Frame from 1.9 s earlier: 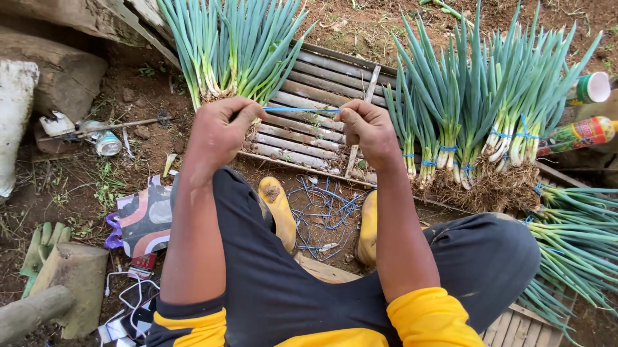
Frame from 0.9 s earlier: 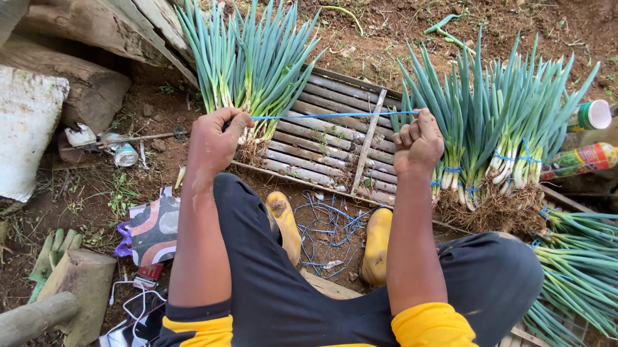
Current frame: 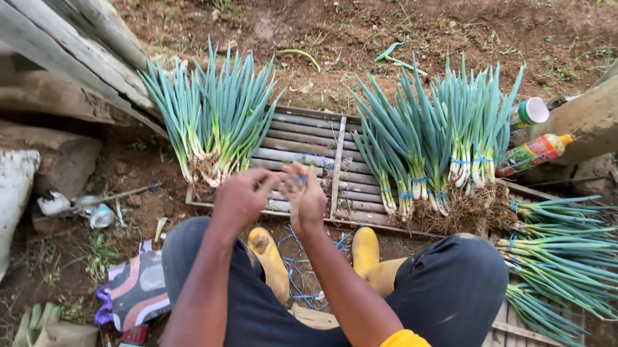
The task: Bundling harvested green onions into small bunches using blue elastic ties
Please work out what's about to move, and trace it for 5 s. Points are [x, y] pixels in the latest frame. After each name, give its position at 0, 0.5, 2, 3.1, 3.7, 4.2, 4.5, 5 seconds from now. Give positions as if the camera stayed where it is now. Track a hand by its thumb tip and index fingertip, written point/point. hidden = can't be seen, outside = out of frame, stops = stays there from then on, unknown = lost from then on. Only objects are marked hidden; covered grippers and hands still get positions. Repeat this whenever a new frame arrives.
blue tie string: [300, 177] [349, 243] [364, 130] [354, 126] [347, 124] [317, 127] [343, 113] [341, 135]
bunch of green onions: hidden hidden hidden [207, 134] [195, 132] [255, 84] [290, 58] [318, 77]
left hand: [274, 182]/[275, 186] [328, 295]/[324, 297] [230, 202]/[230, 188] [223, 157]/[198, 148] [207, 163]/[187, 156] [273, 138]/[249, 121] [315, 116]/[286, 98] [333, 129]/[311, 110]
right hand: [319, 165]/[302, 161] [376, 172]/[372, 167] [373, 152]/[360, 161] [358, 141]/[355, 143] [350, 137]/[347, 138] [317, 142]/[316, 134] [337, 133]/[336, 120] [335, 154]/[334, 139]

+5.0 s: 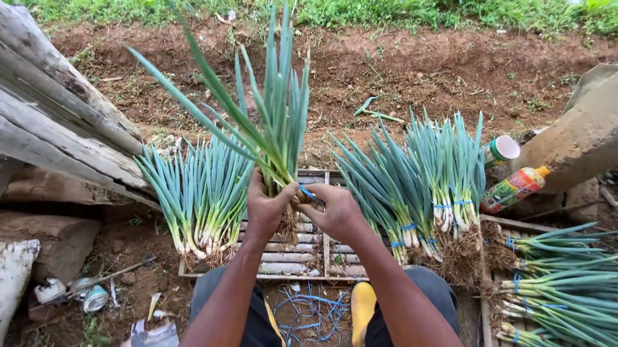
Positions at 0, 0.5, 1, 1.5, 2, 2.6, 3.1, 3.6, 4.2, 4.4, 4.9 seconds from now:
blue tie string: [306, 191] [315, 178] [334, 166] [335, 174] [293, 209] [283, 194] [274, 180] hidden hidden hidden hidden
bunch of green onions: [278, 140] [288, 136] [255, 143] [208, 146] [145, 154] [144, 153] [226, 138] [318, 133] [318, 143] [321, 141] [323, 136]
single green onion stalk: hidden hidden [324, 136] [326, 145] [283, 185] hidden hidden hidden hidden hidden hidden
left hand: [298, 185]/[278, 168] [298, 181]/[287, 164] [274, 181]/[265, 174] [234, 176]/[227, 170] [185, 169]/[178, 170] [181, 167]/[176, 169] [251, 164]/[251, 166] [320, 189]/[315, 187] [323, 184]/[312, 190] [328, 181]/[315, 189] [328, 175]/[322, 179]
right hand: [303, 209]/[300, 195] [303, 191]/[299, 185] [324, 172]/[318, 169] [321, 174]/[317, 177] [281, 207]/[281, 206] [228, 224]/[238, 217] [288, 182]/[287, 185] [314, 188]/[317, 197] [325, 191]/[323, 188] [327, 189]/[325, 187] [335, 185]/[328, 184]

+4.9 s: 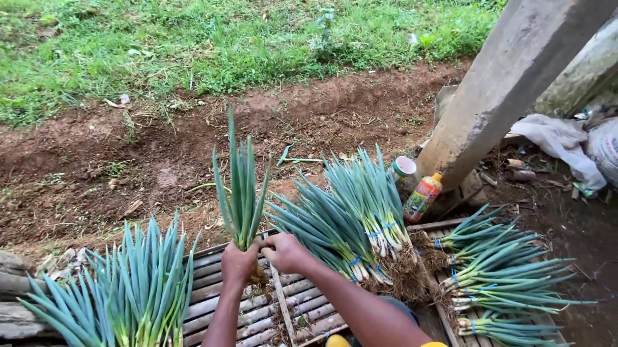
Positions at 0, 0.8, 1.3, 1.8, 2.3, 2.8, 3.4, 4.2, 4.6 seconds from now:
blue tie string: hidden [251, 249] [252, 249] [252, 249] [243, 257] [250, 255] hidden hidden [215, 249]
bunch of green onions: [243, 204] [219, 213] [211, 214] [199, 218] [210, 217] [213, 220] [187, 218] [167, 219] [157, 236]
left hand: [259, 243]/[254, 248] [244, 245]/[241, 255] [240, 247]/[237, 258] [229, 247]/[228, 259] [239, 250]/[236, 260] [242, 249]/[240, 259] [238, 241]/[230, 247] [219, 236]/[213, 238] [200, 239]/[217, 235]
right hand: [268, 252]/[262, 252] [263, 250]/[259, 252] [273, 244]/[270, 246] [280, 241]/[277, 245] [252, 263]/[243, 242] [250, 261]/[245, 258] [241, 265]/[233, 263] [233, 266]/[227, 262] [226, 279]/[211, 268]

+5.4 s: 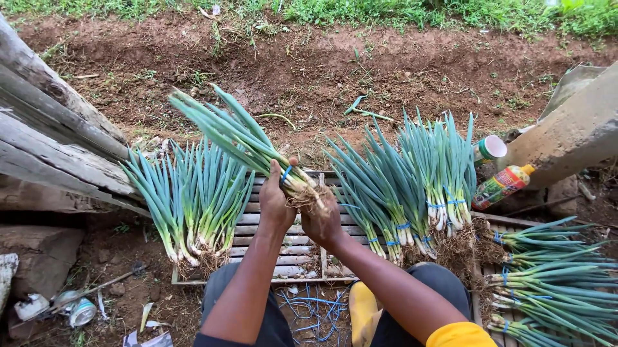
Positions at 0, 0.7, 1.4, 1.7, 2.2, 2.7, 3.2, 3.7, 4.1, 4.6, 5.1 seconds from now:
blue tie string: [286, 174] [305, 198] [309, 191] hidden hidden hidden hidden [301, 186] [298, 181] [308, 185] [302, 181]
bunch of green onions: [251, 147] [292, 146] [294, 146] [296, 146] [305, 154] [310, 192] [309, 149] [306, 164] [309, 155] [313, 146] [311, 141]
left hand: [272, 159]/[284, 157] [309, 179]/[309, 183] [307, 177]/[295, 187] [311, 174]/[295, 184] [306, 176]/[310, 187] [301, 211]/[293, 215] [303, 186]/[297, 163] [306, 190]/[307, 169] [303, 186]/[302, 167] [300, 175]/[300, 168] [298, 174]/[301, 173]
right hand: [298, 200]/[286, 194] [313, 189]/[309, 184] [322, 189]/[317, 187] [317, 188]/[310, 184] [306, 184]/[304, 183] [304, 199]/[304, 199] [308, 176]/[308, 176] [309, 183]/[308, 179] [309, 180]/[307, 179] [312, 175]/[310, 171] [313, 175]/[311, 170]

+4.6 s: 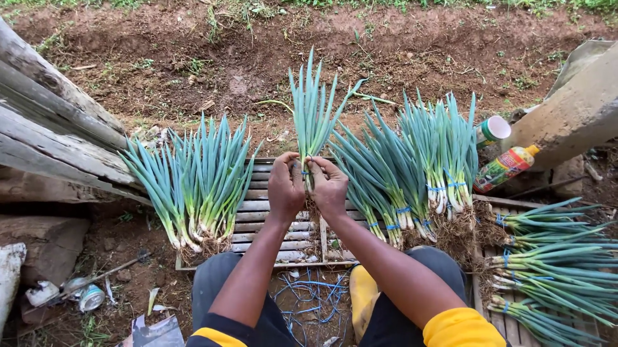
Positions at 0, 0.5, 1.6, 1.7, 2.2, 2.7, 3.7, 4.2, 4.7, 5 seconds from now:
blue tie string: [305, 173] [299, 169] [308, 171] [311, 169] hidden hidden [321, 168] [315, 157] [310, 164] [310, 164]
bunch of green onions: [310, 133] [307, 128] [322, 142] [323, 142] [325, 136] [329, 139] [320, 131] [313, 118] [306, 120] [305, 119]
left hand: [297, 163]/[297, 156] [295, 162]/[298, 161] [304, 168]/[308, 166] [307, 169]/[309, 165] [310, 169]/[310, 166] [311, 173]/[313, 167] [317, 164]/[314, 163] [307, 153]/[306, 155] [304, 162]/[306, 163] [303, 161]/[306, 161]
right hand: [309, 163]/[307, 159] [310, 162]/[308, 158] [308, 175]/[304, 165] [304, 177]/[303, 166] [315, 166]/[309, 170] [318, 165]/[312, 170] [321, 158]/[318, 156] [322, 159]/[327, 141] [318, 156]/[314, 164] [317, 162]/[307, 154]

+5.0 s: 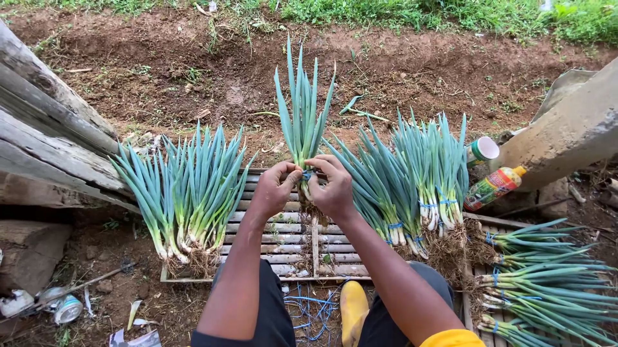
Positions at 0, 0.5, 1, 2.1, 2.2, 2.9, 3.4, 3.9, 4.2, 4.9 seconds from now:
blue tie string: [307, 174] [306, 172] [305, 168] [311, 165] [311, 165] [314, 167] [317, 166] [315, 167] [318, 169] [297, 173]
bunch of green onions: [304, 130] [299, 132] [298, 126] [308, 125] [307, 125] [306, 120] [310, 136] [317, 145] [326, 152] [315, 159]
left hand: [300, 172]/[303, 172] [297, 169]/[299, 168] [301, 168]/[303, 168] [298, 164]/[303, 161] [298, 164]/[302, 160] [301, 167]/[304, 162] [317, 172]/[304, 162] [307, 166]/[290, 160] [314, 169]/[293, 157] [311, 170]/[309, 171]
right hand: [314, 173]/[305, 165] [310, 175]/[305, 165] [306, 167]/[307, 169] [321, 164]/[322, 166] [320, 165]/[321, 167] [324, 162]/[324, 166] [327, 163]/[329, 165] [328, 162]/[331, 165] [330, 161]/[334, 164] [316, 165]/[318, 163]

